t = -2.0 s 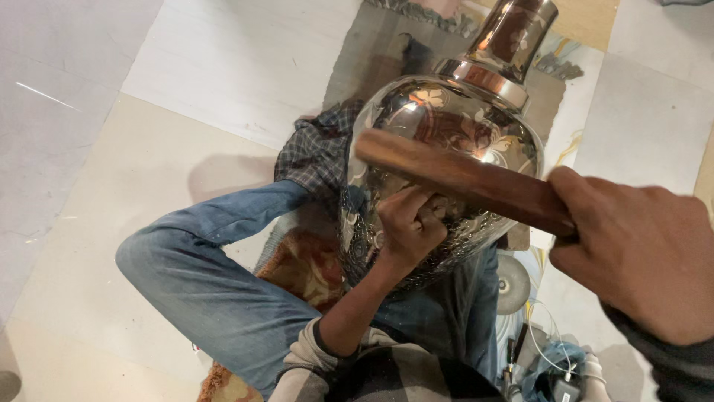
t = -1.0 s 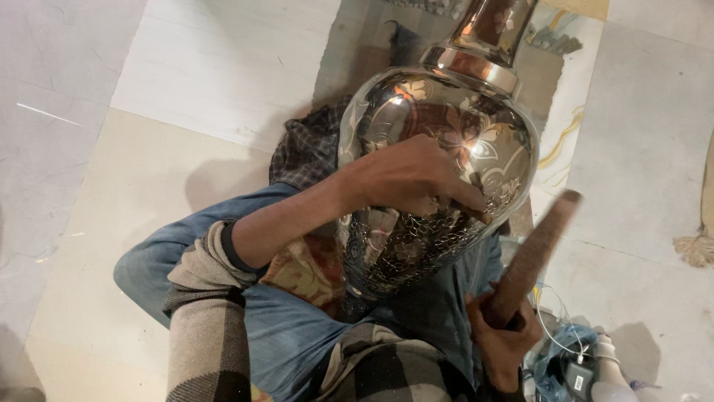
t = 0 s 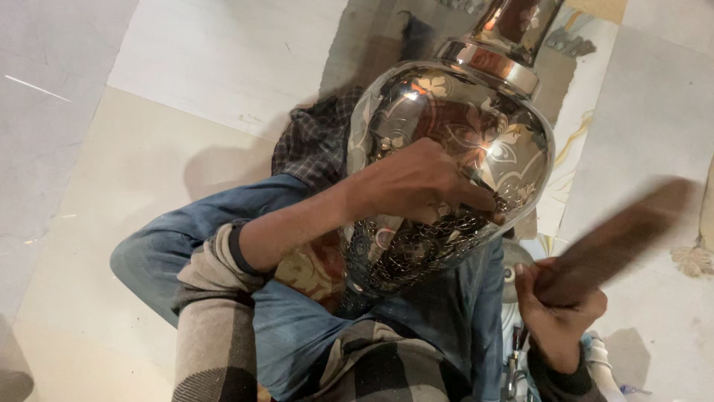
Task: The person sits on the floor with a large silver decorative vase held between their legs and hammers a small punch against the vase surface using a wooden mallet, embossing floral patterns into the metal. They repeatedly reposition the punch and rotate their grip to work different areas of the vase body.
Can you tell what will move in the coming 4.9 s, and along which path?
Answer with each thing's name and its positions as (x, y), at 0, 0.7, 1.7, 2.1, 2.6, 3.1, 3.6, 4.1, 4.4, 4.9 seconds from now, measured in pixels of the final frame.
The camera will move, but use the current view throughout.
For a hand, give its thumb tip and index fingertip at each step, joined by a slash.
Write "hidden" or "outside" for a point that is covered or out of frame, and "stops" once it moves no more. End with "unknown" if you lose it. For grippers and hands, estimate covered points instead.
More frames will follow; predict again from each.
wooden mallet stick: (616, 241) (420, 135) (473, 140) (525, 241) (528, 237) (548, 267) (504, 263) (510, 220) (468, 187) (460, 196)
small metal punch: (486, 213) (426, 199) (408, 170) (479, 198) (481, 213) (488, 229) (492, 223) (447, 188) hidden hidden
left hand: (445, 195)/(498, 208) (414, 196)/(429, 174) (418, 184)/(415, 164) (443, 202)/(479, 184) (444, 209)/(500, 206) (449, 208)/(510, 227) (466, 210)/(513, 223) (441, 192)/(453, 178) (427, 207)/(438, 185) (436, 211)/(446, 203)
right hand: (532, 263)/(545, 267) (524, 223)/(536, 170) (501, 227)/(512, 200) (453, 286)/(466, 278) (523, 286)/(545, 266) (493, 284)/(508, 285) (464, 287)/(482, 282) (463, 263)/(480, 253) (524, 257)/(538, 208) (573, 243)/(578, 193)

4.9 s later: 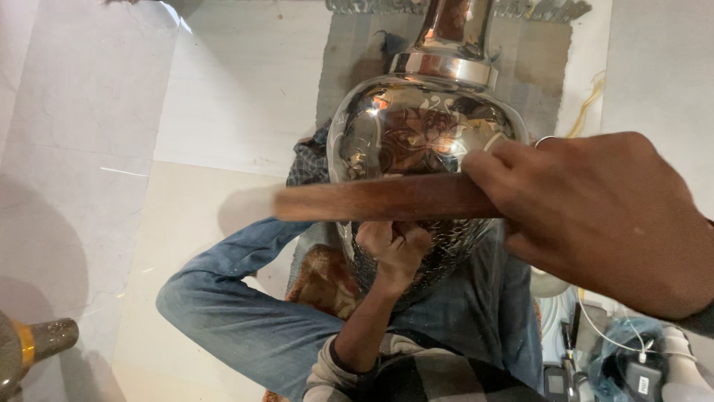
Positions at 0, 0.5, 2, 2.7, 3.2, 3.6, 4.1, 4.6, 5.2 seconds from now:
wooden mallet stick: (396, 199) (392, 165) (514, 243) (513, 230) (554, 321) (522, 333) (569, 311) (513, 246) (522, 256)
small metal punch: hidden hidden (470, 226) (468, 229) (455, 253) (449, 252) (482, 194) (466, 219) (467, 225)
left hand: (401, 215)/(408, 206) (398, 212)/(412, 197) (426, 217)/(483, 218) (428, 216)/(483, 222) (436, 233)/(448, 242) (431, 232)/(439, 236) (447, 206)/(498, 197) (437, 211)/(479, 219) (449, 207)/(483, 224)
right hand: (516, 224)/(506, 174) (515, 215)/(503, 169) (496, 286)/(513, 281) (491, 281)/(513, 269) (463, 255)/(487, 255) (456, 258)/(473, 247) (462, 272)/(479, 274) (457, 282)/(470, 276) (484, 272)/(501, 272)

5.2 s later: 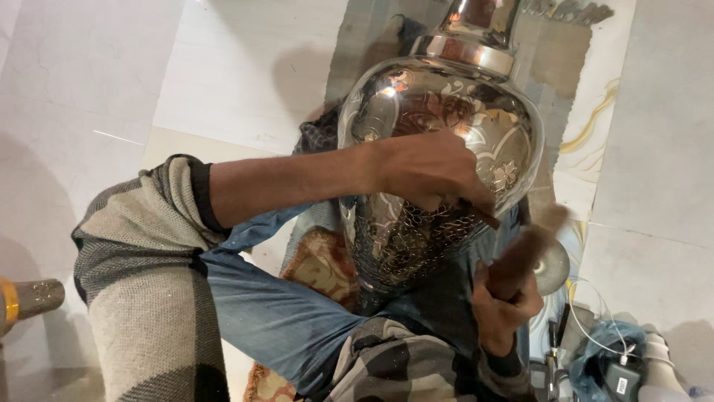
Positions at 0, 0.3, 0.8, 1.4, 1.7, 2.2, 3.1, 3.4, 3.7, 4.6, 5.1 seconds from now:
wooden mallet stick: (524, 252) (595, 262) (517, 207) (493, 206) (384, 194) (352, 191) (437, 193) (427, 189) (432, 172) (589, 215) (472, 195)
small metal punch: (479, 214) (480, 208) (460, 186) (413, 190) hidden hidden hidden hidden hidden (445, 196) (449, 196)
left hand: (462, 196)/(495, 214) (446, 189)/(486, 201) (427, 191)/(476, 174) (401, 202)/(406, 180) (409, 206)/(406, 208) (408, 215)/(412, 209) (410, 210)/(424, 197) (404, 207)/(420, 193) (399, 183)/(400, 169) (409, 201)/(450, 182) (405, 201)/(447, 188)
right hand: (484, 265)/(502, 266) (501, 264)/(515, 264) (516, 271)/(532, 258) (472, 259)/(487, 237) (495, 240)/(478, 184) (481, 223)/(476, 176) (527, 252)/(532, 208) (534, 233)/(535, 198) (509, 238)/(510, 195) (521, 256)/(540, 254) (507, 261)/(517, 238)

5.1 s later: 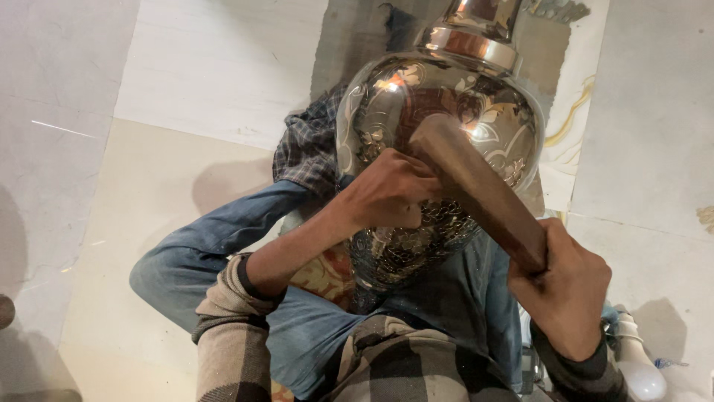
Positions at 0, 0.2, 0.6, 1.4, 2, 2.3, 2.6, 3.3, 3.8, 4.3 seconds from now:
wooden mallet stick: (482, 192) (514, 203) (536, 263) (496, 225) (533, 236) (576, 229) (622, 257) (536, 174) (494, 160) (523, 179)
small metal punch: (466, 195) (468, 195) (470, 218) (486, 206) (499, 196) (497, 201) (498, 203) (468, 167) hidden hidden
left hand: (416, 200)/(464, 187) (421, 192)/(475, 186) (440, 200)/(484, 220) (422, 194)/(472, 196) (450, 182)/(515, 183) (455, 183)/(516, 196) (456, 183)/(518, 199) (434, 186)/(469, 155) (444, 192)/(480, 170) (449, 186)/(484, 171)
right hand: (518, 257)/(530, 235) (490, 261)/(507, 239) (487, 270)/(496, 289) (495, 274)/(520, 262) (475, 278)/(485, 270) (502, 262)/(516, 257) (533, 241)/(547, 245) (512, 243)/(526, 233) (561, 225)/(572, 194) (559, 234)/(575, 209)

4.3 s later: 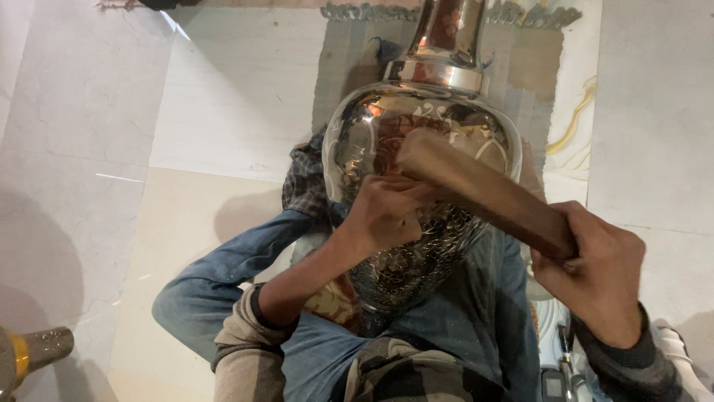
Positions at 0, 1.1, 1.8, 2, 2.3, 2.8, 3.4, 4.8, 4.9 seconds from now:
wooden mallet stick: (489, 194) (442, 167) (379, 143) (363, 182) (342, 169) (390, 177) (516, 272) (580, 236) (525, 225)
small metal punch: hidden hidden (377, 191) hidden hidden hidden (363, 187) (482, 219) (481, 221)
left hand: (416, 207)/(444, 190) (388, 193)/(404, 179) (371, 206)/(368, 183) (373, 210)/(368, 182) (380, 210)/(378, 179) (383, 201)/(386, 177) (376, 201)/(367, 177) (436, 207)/(501, 215) (435, 207)/(499, 219)
right hand: (530, 247)/(542, 221) (539, 218)/(535, 183) (484, 193)/(477, 149) (466, 191)/(438, 149) (450, 199)/(441, 160) (493, 205)/(475, 153) (471, 310)/(478, 306) (498, 276)/(516, 267) (487, 277)/(508, 271)

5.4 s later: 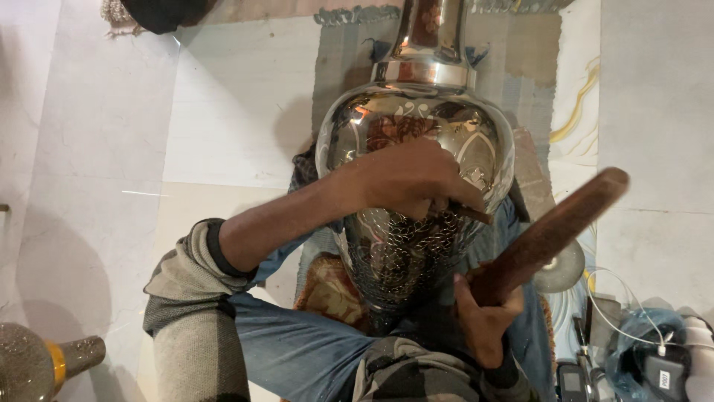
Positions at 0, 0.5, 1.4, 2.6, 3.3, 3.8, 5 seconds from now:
wooden mallet stick: (549, 237) (587, 302) (539, 180) (492, 155) (576, 262) (513, 249) (621, 250)
small metal punch: (470, 212) (473, 227) (460, 195) (433, 187) (459, 222) (466, 219) (460, 199)
left hand: (432, 205)/(479, 215) (449, 207)/(484, 225) (420, 204)/(463, 187) (403, 195)/(428, 172) (432, 199)/(476, 217) (437, 203)/(476, 213) (416, 194)/(469, 191)
right hand: (460, 278)/(481, 266) (467, 275)/(486, 269) (522, 261)/(535, 239) (491, 244)/(502, 220) (486, 271)/(501, 267) (458, 283)/(473, 277) (517, 262)/(533, 261)

